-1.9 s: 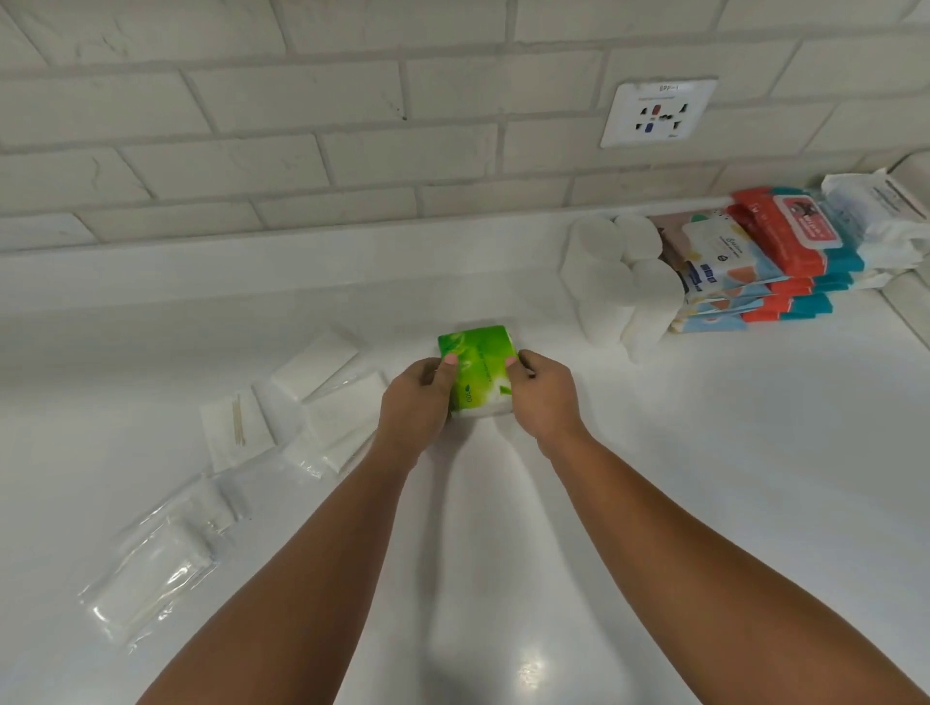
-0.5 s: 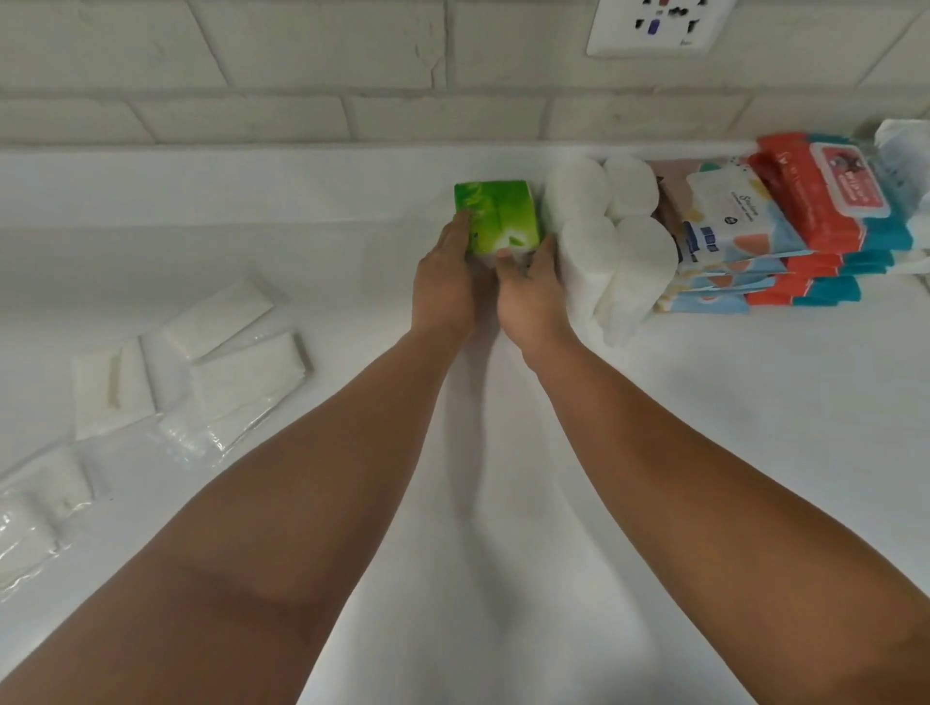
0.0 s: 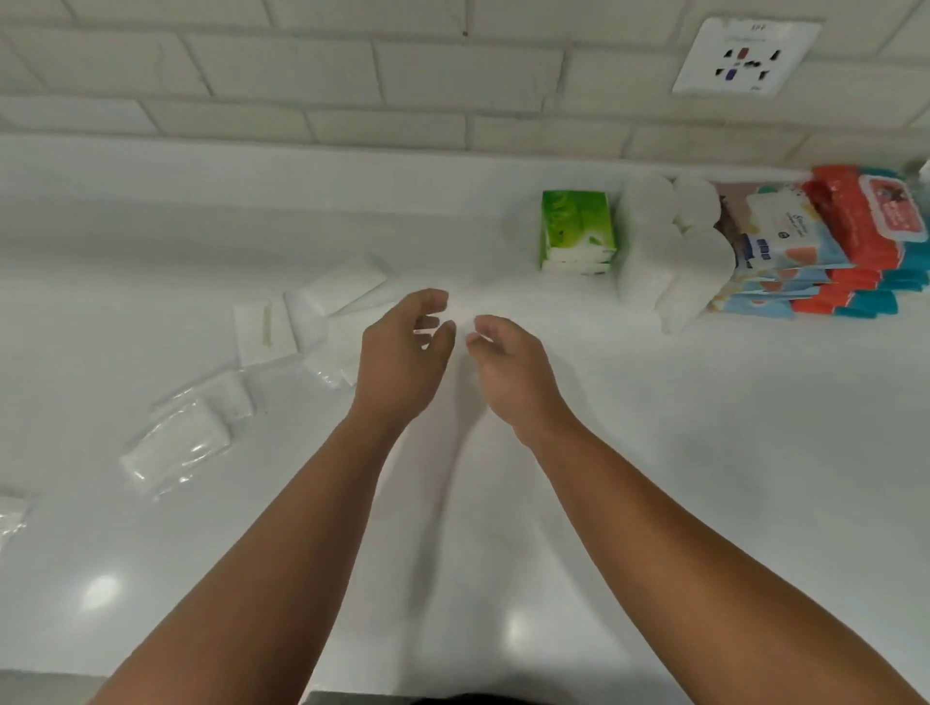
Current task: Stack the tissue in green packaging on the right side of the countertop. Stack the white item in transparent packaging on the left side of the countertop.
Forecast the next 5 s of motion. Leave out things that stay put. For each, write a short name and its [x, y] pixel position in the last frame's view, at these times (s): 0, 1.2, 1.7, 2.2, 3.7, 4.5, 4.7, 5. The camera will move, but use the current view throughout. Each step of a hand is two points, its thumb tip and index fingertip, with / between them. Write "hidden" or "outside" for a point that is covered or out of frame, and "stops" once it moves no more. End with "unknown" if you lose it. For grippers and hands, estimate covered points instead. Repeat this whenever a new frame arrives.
white napkin in clear wrapper: [10, 517] outside [247, 463] [492, 418] [503, 431] hidden hidden hidden
white napkin in clear wrapper: [350, 333] [350, 333] [350, 333] [350, 333] [487, 331] [458, 409] [400, 399] [400, 399]
white napkin in clear wrapper: [363, 362] [363, 362] [363, 362] [363, 362] [363, 362] [363, 362] [380, 356] [378, 356]
left hand: [445, 324]/[444, 298] [33, 508]/[6, 452] [275, 432]/[263, 398] [483, 410]/[467, 403] [481, 346]/[467, 338] [435, 375]/[430, 347] [370, 369]/[355, 326] [367, 371]/[348, 336]
right hand: [474, 333]/[476, 316] [45, 541]/[62, 496] [301, 462]/[294, 450] [512, 430]/[517, 412] [538, 350]/[528, 347] [518, 414]/[535, 404] [456, 391]/[466, 378] [400, 380]/[405, 389]

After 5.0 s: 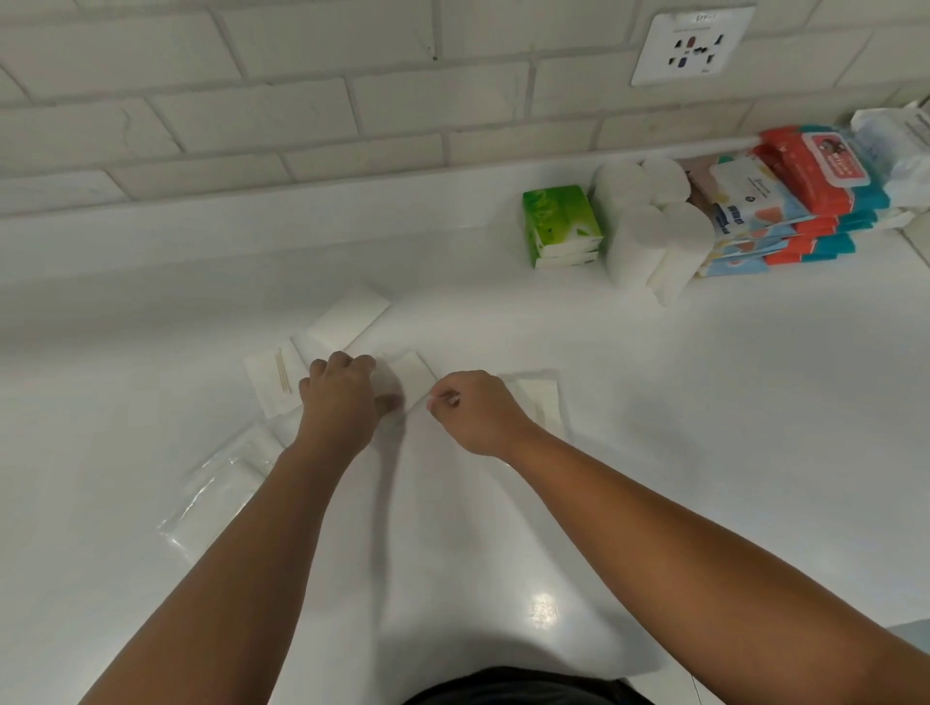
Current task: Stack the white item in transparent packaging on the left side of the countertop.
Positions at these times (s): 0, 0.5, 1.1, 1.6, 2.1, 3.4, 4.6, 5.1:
white napkin in clear wrapper: [400, 381] [481, 367] [535, 416] [521, 417] [535, 416] [535, 416] hidden hidden
white napkin in clear wrapper: [354, 397] [354, 397] [354, 397] [354, 397] [351, 399] [543, 359] [619, 380] [574, 387]
white napkin in clear wrapper: [276, 378] [276, 378] [276, 378] [276, 378] [282, 372] [421, 365] [555, 416] [562, 438]
left hand: [393, 397]/[366, 367] [439, 375]/[451, 366] [519, 404]/[499, 374] [471, 390]/[463, 372] [302, 384]/[248, 361] [402, 347]/[401, 345] [519, 411]/[505, 432] [524, 392]/[510, 409]
right hand: [434, 401]/[438, 408] [494, 337]/[481, 360] [570, 408]/[569, 417] [531, 392]/[539, 383] [360, 393]/[356, 359] [565, 354]/[569, 336] [648, 395]/[646, 376] [601, 399]/[601, 389]

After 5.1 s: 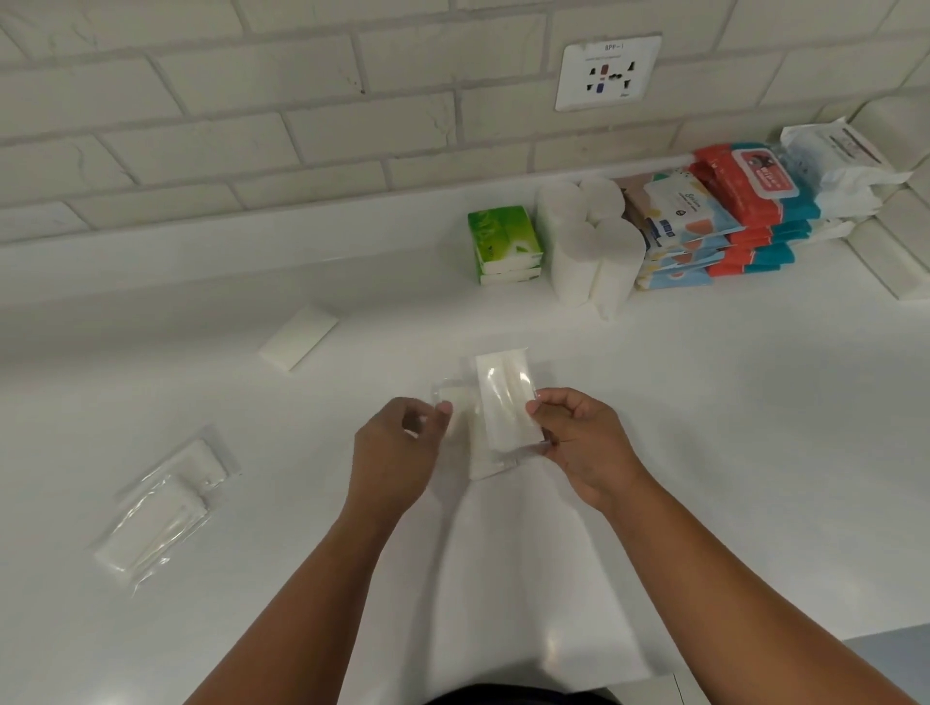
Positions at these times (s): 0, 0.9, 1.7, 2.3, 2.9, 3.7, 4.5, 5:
white napkin in clear wrapper: [507, 398] [467, 418] [478, 408] [467, 430] stops
white napkin in clear wrapper: [150, 528] [150, 528] [150, 528] [150, 528] [150, 528] [107, 518] [224, 425] [417, 411]
white napkin in clear wrapper: [192, 468] [192, 468] [192, 468] [192, 468] [192, 468] [186, 474] [334, 386] [532, 394]
left hand: [445, 402]/[436, 420] [452, 426]/[439, 447] [445, 368]/[441, 353] [449, 409]/[439, 417] [325, 408]/[322, 394] [143, 524]/[125, 492] [218, 431]/[225, 421] [412, 417]/[392, 427]
right hand: [527, 409]/[528, 399] [494, 442]/[496, 400] [488, 385]/[479, 379] [490, 428]/[487, 404] [368, 418]/[369, 389] [197, 472]/[191, 434] [384, 397]/[350, 385] [554, 400]/[574, 338]

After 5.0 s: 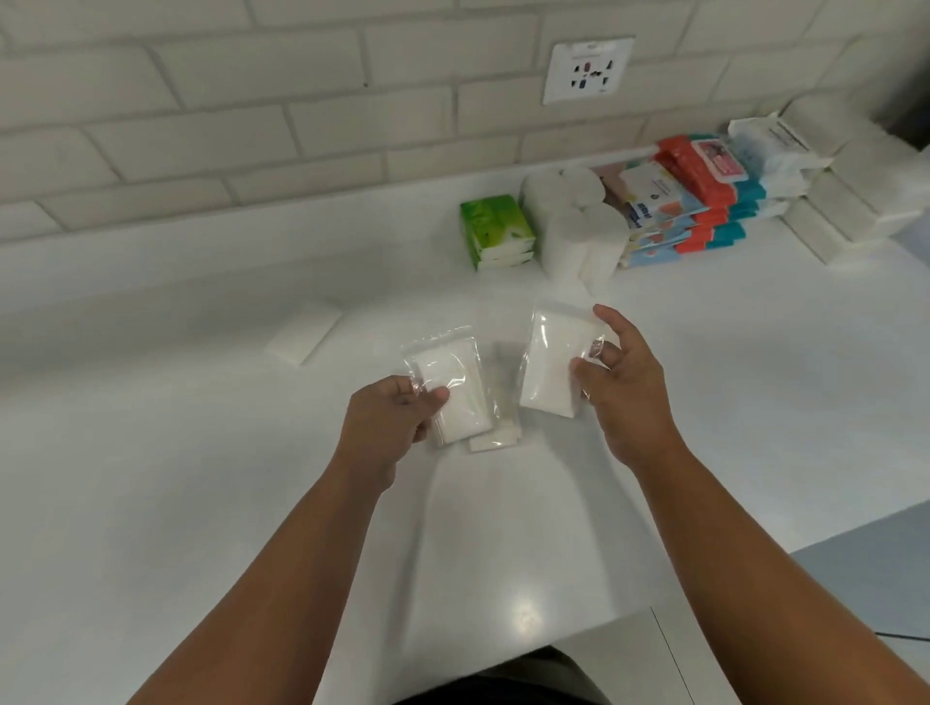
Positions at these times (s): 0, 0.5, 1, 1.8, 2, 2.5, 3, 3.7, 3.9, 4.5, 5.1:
white napkin in clear wrapper: [452, 387] [494, 404] [512, 430] hidden hidden hidden hidden hidden hidden hidden hidden
white napkin in clear wrapper: [557, 362] [625, 387] [538, 366] [487, 395] [483, 393] [484, 395] [484, 395] hidden hidden hidden hidden
white napkin in clear wrapper: [304, 331] [304, 331] [304, 331] [304, 331] [304, 331] [324, 327] [395, 327] [487, 393] [487, 392] [481, 368] [435, 270]
left hand: [444, 393]/[427, 405] [487, 397]/[461, 397] [510, 370]/[513, 375] [476, 400]/[458, 386] [460, 381]/[439, 370] [327, 340]/[310, 324] [371, 331]/[381, 344] [467, 394]/[447, 386] [468, 396]/[451, 374] [477, 391]/[455, 359] [436, 289]/[410, 271]
right hand: [578, 364]/[592, 308] [628, 338]/[601, 361] [547, 353]/[524, 352] [515, 407]/[491, 381] [508, 395]/[502, 390] [522, 379]/[525, 354] [535, 378]/[528, 360] [524, 393]/[509, 388] [514, 390]/[507, 373] [510, 383]/[503, 352] [452, 283]/[454, 263]

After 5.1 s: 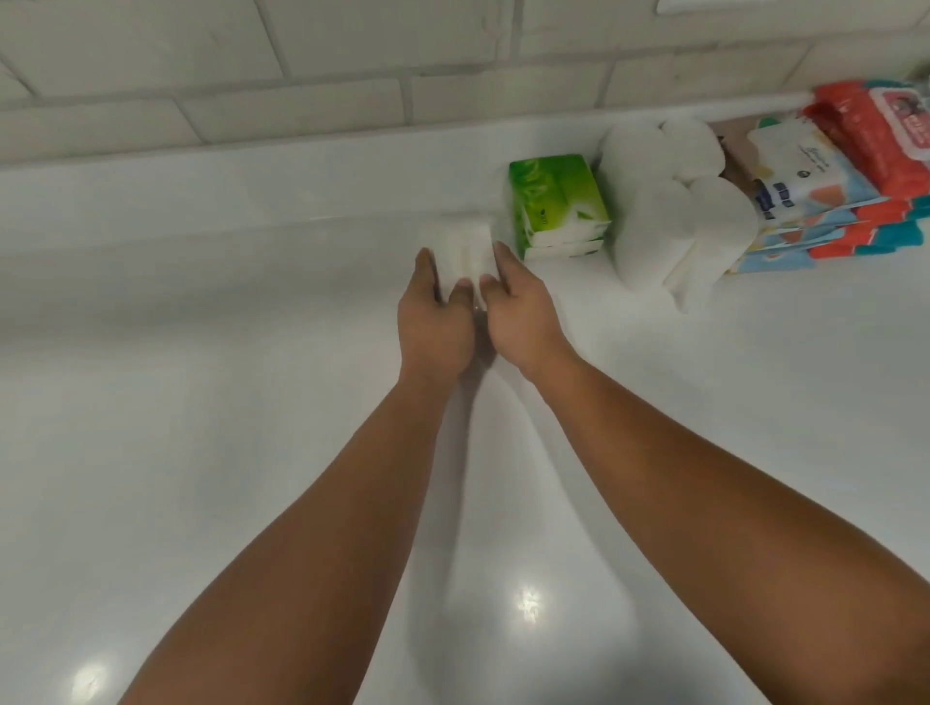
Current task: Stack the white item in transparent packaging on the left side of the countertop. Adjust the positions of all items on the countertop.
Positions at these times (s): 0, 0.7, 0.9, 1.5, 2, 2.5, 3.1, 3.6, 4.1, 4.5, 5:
green tissue pack stack: [559, 204] [559, 204] [559, 204] [559, 204] [559, 204] [559, 204] [559, 204] [556, 192] [492, 239] [424, 243] [411, 212]
white napkin in clear wrapper: [465, 257] [459, 221] [446, 237] [330, 247] [299, 236] [299, 245] stops
left hand: [463, 286]/[431, 254] [446, 232]/[426, 220] [430, 256]/[425, 234] [299, 256]/[299, 232] [264, 248]/[252, 229] [241, 222]/[246, 234] [508, 224]/[485, 210] [549, 216]/[546, 210] [475, 273]/[494, 252] [402, 275]/[420, 255] [385, 238]/[398, 228]
right hand: [486, 279]/[492, 247] [485, 248]/[466, 224] [468, 267]/[460, 236] [350, 270]/[365, 232] [323, 258]/[340, 214] [319, 235]/[350, 201] [579, 252]/[588, 236] [584, 214]/[588, 197] [529, 264]/[533, 252] [458, 265]/[470, 248] [442, 236]/[452, 224]

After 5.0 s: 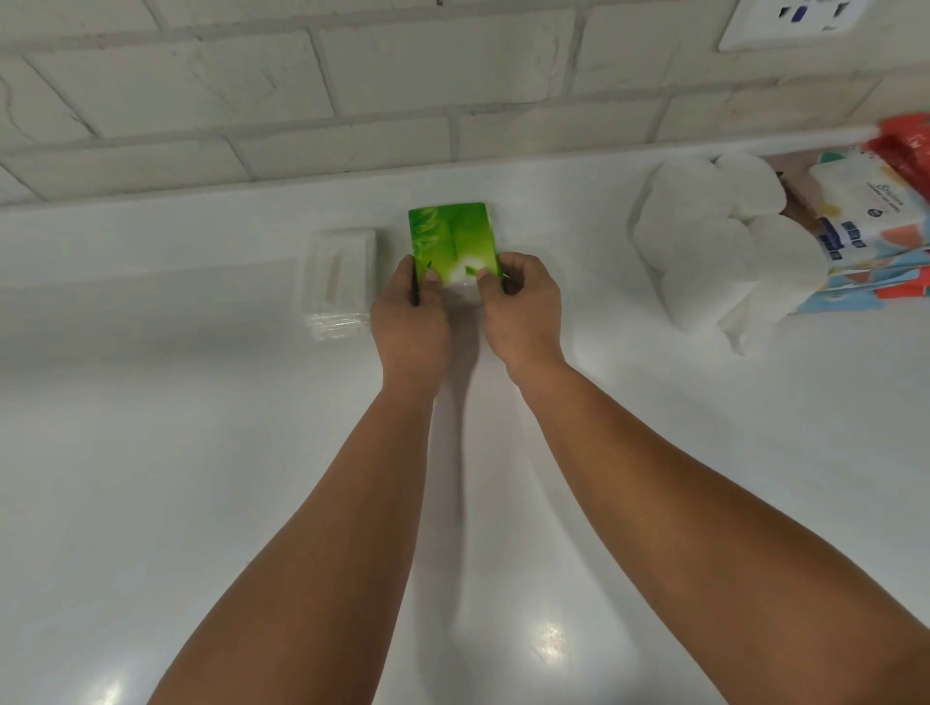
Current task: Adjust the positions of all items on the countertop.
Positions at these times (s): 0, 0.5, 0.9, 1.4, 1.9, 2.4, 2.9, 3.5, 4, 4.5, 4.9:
bunch of white paper rolls: [727, 241] [727, 241] [727, 241] [727, 241] [727, 233] [709, 247] [635, 287] [596, 255] [589, 243] [600, 247] [600, 247]
left hand: [429, 275]/[444, 267] [433, 271]/[448, 269] [489, 284]/[470, 243] [708, 249]/[662, 232] [744, 211]/[675, 215] [707, 241]/[694, 229] [627, 294]/[606, 272] [591, 254]/[565, 242] [586, 230]/[556, 227] [598, 220]/[530, 201] [835, 213]/[768, 174]
right hand: [486, 273]/[495, 260] [488, 271]/[497, 256] [586, 292]/[585, 276] [849, 285]/[821, 274] [819, 222]/[801, 201] [761, 244]/[749, 217] [672, 304]/[662, 266] [623, 263]/[623, 233] [617, 247]/[618, 219] [655, 245]/[669, 211] [929, 250]/[929, 235]

